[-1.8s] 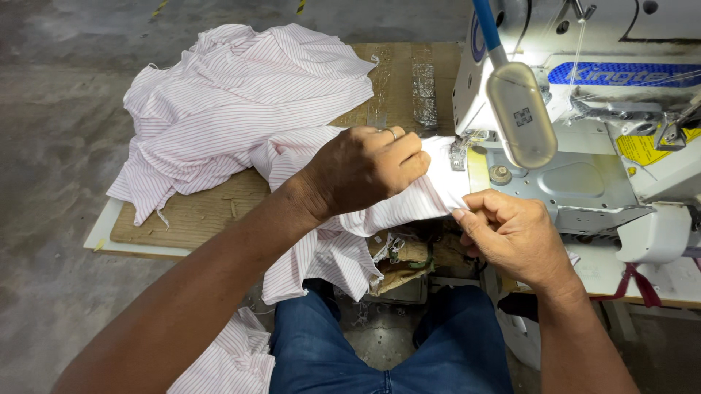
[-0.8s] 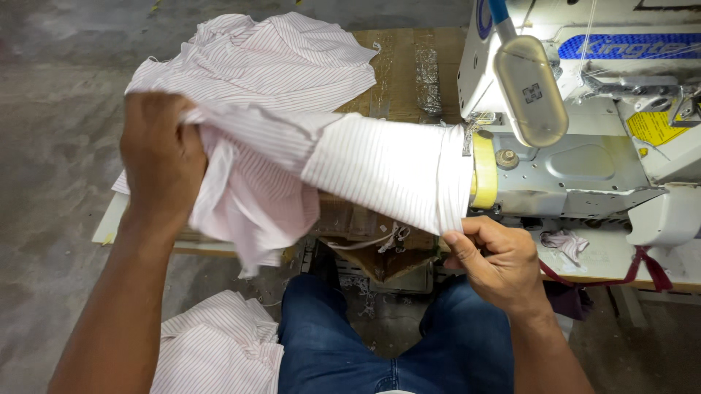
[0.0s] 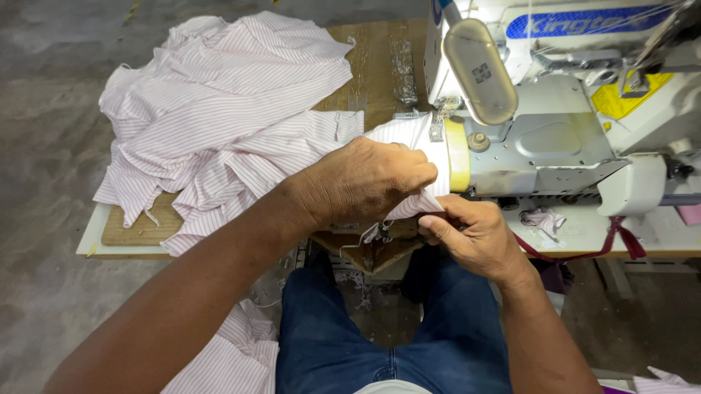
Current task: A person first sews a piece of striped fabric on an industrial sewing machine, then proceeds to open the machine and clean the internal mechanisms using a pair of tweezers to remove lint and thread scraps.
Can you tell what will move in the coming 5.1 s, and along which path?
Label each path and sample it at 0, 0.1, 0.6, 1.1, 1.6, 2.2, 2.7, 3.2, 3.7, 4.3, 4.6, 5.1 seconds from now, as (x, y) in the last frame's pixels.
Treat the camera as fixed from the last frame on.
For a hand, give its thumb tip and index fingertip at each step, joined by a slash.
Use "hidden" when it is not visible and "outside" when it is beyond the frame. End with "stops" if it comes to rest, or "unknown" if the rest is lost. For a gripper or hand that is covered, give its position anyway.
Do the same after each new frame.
pink-striped garment: (279, 164) (280, 160) (289, 167) (285, 170) (285, 171) (287, 175) (281, 170) (269, 170) (287, 149) (264, 180) stops
left hand: (415, 184)/(408, 184) (412, 181)/(406, 183) (425, 202)/(411, 199) (429, 202)/(420, 206) (422, 194)/(415, 200) (425, 186)/(408, 198) (427, 156)/(400, 170) (393, 110)/(398, 117) (257, 59)/(266, 49) (383, 147)/(383, 121) (358, 143)/(357, 138) (350, 151)/(346, 154)
right hand: (426, 217)/(419, 211) (427, 214)/(423, 216) (431, 207)/(425, 207) (434, 207)/(447, 226) (431, 210)/(432, 214) (433, 205)/(426, 201) (416, 249)/(430, 209) (440, 278)/(444, 262) (440, 277)/(441, 265) (443, 283)/(443, 273) (466, 302)/(469, 289) (531, 391)/(539, 373)

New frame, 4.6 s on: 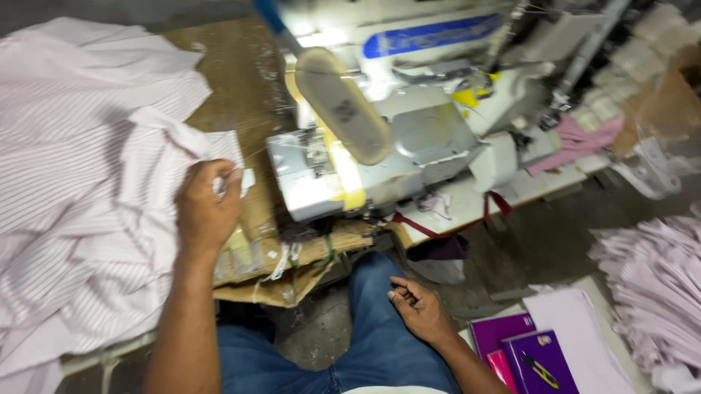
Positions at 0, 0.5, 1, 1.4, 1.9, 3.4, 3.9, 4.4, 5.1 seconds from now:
yellow and black thread snips: (540, 370) (540, 370) (540, 370) (532, 355) (330, 248) hidden hidden hidden hidden
left hand: (234, 172)/(231, 168) (228, 181)/(224, 187) (229, 185)/(232, 178) (224, 194)/(223, 202) (263, 274)/(256, 281) (294, 189)/(260, 153) stops
right hand: (391, 293)/(390, 278) (462, 346)/(463, 327) outside/(518, 382) (534, 360)/(537, 355) (328, 252)/(337, 229) (429, 270)/(439, 249) (358, 161)/(363, 142) (362, 153)/(370, 139) (361, 108)/(394, 87)

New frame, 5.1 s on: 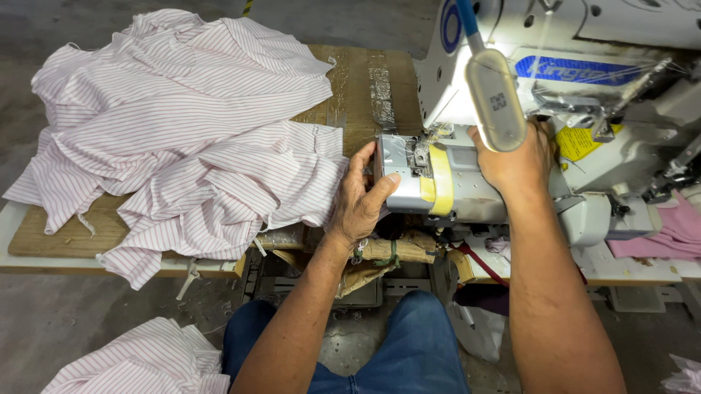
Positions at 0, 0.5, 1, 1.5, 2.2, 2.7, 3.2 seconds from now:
metal machine front cover with yellow tape: (482, 192) (482, 192) (482, 192) (482, 192) (497, 200) (483, 264) (468, 255)
left hand: (394, 177)/(372, 145) (395, 178)/(373, 145) (394, 178)/(373, 144) (394, 178)/(373, 144) (395, 200)/(373, 148) (346, 236)/(351, 164) (302, 188)/(306, 162)
right hand: (470, 133)/(504, 126) (449, 152)/(441, 150) (449, 147)/(454, 145) (492, 138)/(498, 129) (558, 219)/(566, 216) (555, 290)/(557, 285) (484, 161)/(483, 143)

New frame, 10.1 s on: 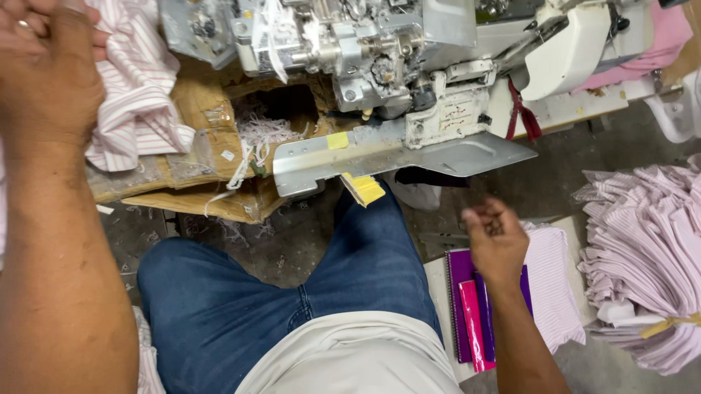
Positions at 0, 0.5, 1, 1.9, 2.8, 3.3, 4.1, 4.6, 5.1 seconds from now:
metal tweezers: hidden hidden hidden (357, 294) (343, 153) (350, 28) (307, 6) (313, 161) (305, 1)
white fabric and thread scrap: (273, 39) (273, 39) (273, 39) (273, 39) (273, 39) (273, 39) (271, 34) (163, 316) hidden
left hand: (60, 0)/(72, 7) outside outside outside (61, 1)/outside (59, 1)/outside outside outside (61, 1)/outside
right hand: (468, 215)/(480, 202) (462, 175)/(473, 175) (503, 171)/(509, 169) (361, 293)/(351, 287) (360, 158)/(352, 129) (368, 19)/(355, 16) outside/(326, 5) (346, 182)/(323, 156) outside/(332, 6)

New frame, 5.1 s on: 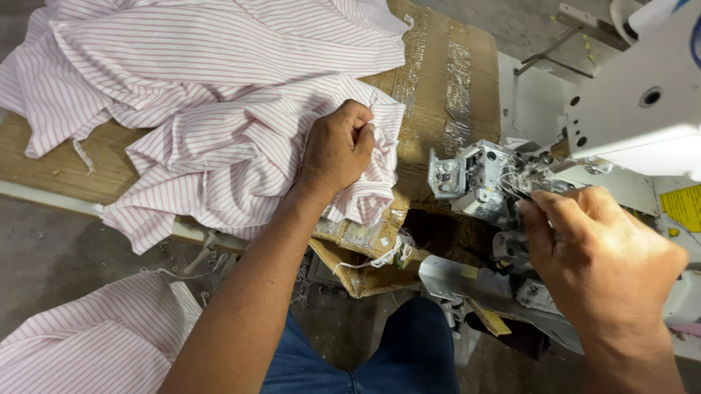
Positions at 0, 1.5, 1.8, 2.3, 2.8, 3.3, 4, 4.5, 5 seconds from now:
metal tweezers: (524, 197) (506, 170) (481, 145) (498, 122) (465, 159) (482, 144) (477, 133) (484, 132) (484, 140)
right hand: (527, 197)/(540, 207) (492, 165)/(503, 184) (455, 147)/(475, 167) (471, 90)/(496, 123) (438, 162)/(481, 178) (448, 148)/(477, 159) (458, 123)/(491, 154) (463, 122)/(497, 162) (450, 134)/(467, 150)

